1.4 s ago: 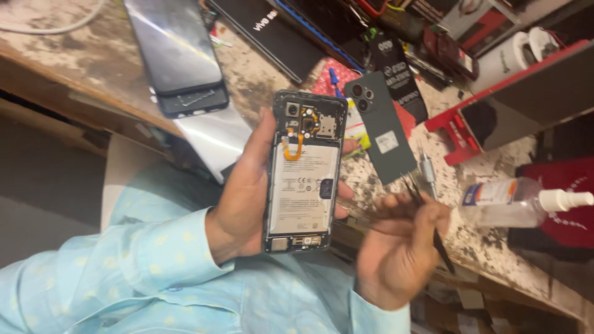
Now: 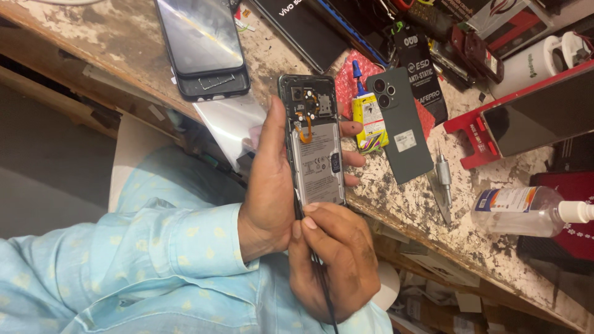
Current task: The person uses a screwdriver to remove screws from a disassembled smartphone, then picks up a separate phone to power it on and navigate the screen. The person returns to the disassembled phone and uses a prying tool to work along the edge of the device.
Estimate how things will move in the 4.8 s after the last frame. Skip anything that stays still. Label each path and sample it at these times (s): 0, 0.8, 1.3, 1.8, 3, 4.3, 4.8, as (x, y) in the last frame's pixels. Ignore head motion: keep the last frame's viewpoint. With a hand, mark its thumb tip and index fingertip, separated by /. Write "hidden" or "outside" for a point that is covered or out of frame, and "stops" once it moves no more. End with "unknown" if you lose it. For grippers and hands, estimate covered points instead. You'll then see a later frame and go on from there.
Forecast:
disassembled smartphone with exposed battery: (313, 151) (311, 154) (315, 159) (314, 154) (316, 162) (311, 157) (320, 139)
black tweezers: (317, 266) (320, 266) (321, 279) (321, 274) (323, 278) (321, 298) (318, 284)
left hand: (267, 104)/(345, 115) (265, 108)/(339, 114) (267, 108)/(342, 118) (267, 108)/(350, 126) (273, 114)/(346, 129) (266, 97)/(342, 111) (283, 110)/(352, 113)
right hand: (296, 220)/(309, 223) (293, 221)/(306, 220) (296, 238)/(308, 235) (293, 229)/(308, 227) (295, 225)/(306, 220) (294, 250)/(307, 250) (319, 207)/(329, 190)

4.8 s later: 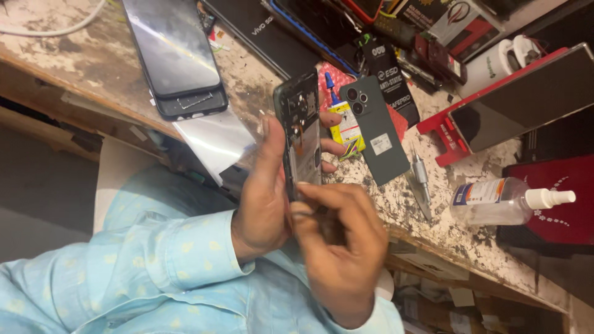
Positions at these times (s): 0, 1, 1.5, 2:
disassembled smartphone with exposed battery: (302, 144) (310, 132) (294, 142) (291, 153)
black tweezers: (310, 282) (301, 251) (344, 280) (441, 274)
left hand: (264, 120)/(330, 119) (282, 152)/(321, 113) (250, 113)/(325, 102) (238, 96)/(329, 104)
right hand: (306, 209)/(314, 192) (298, 194)/(316, 183) (336, 227)/(336, 229) (466, 255)/(412, 239)

